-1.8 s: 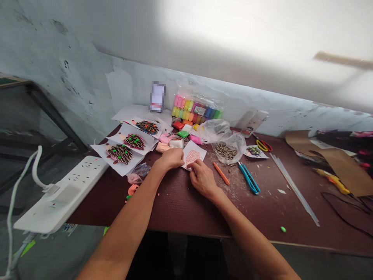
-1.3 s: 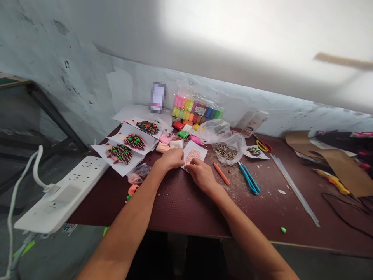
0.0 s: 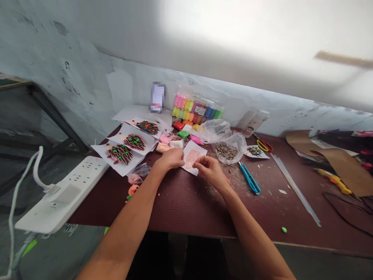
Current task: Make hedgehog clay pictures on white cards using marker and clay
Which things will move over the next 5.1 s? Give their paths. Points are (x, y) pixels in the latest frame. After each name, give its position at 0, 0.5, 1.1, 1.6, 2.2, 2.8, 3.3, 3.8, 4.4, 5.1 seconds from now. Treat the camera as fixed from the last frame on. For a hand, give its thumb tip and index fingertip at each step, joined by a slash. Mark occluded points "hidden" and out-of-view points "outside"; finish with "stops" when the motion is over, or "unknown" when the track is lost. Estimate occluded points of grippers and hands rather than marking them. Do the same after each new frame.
right hand: (193, 163)/(195, 165) (196, 162)/(190, 158) (193, 162)/(191, 167) (192, 163)/(190, 165) (191, 166)/(190, 163) (195, 164)/(195, 164) (194, 163)/(192, 162) (197, 166)/(190, 163) (192, 172)/(188, 166) (190, 174)/(187, 170)

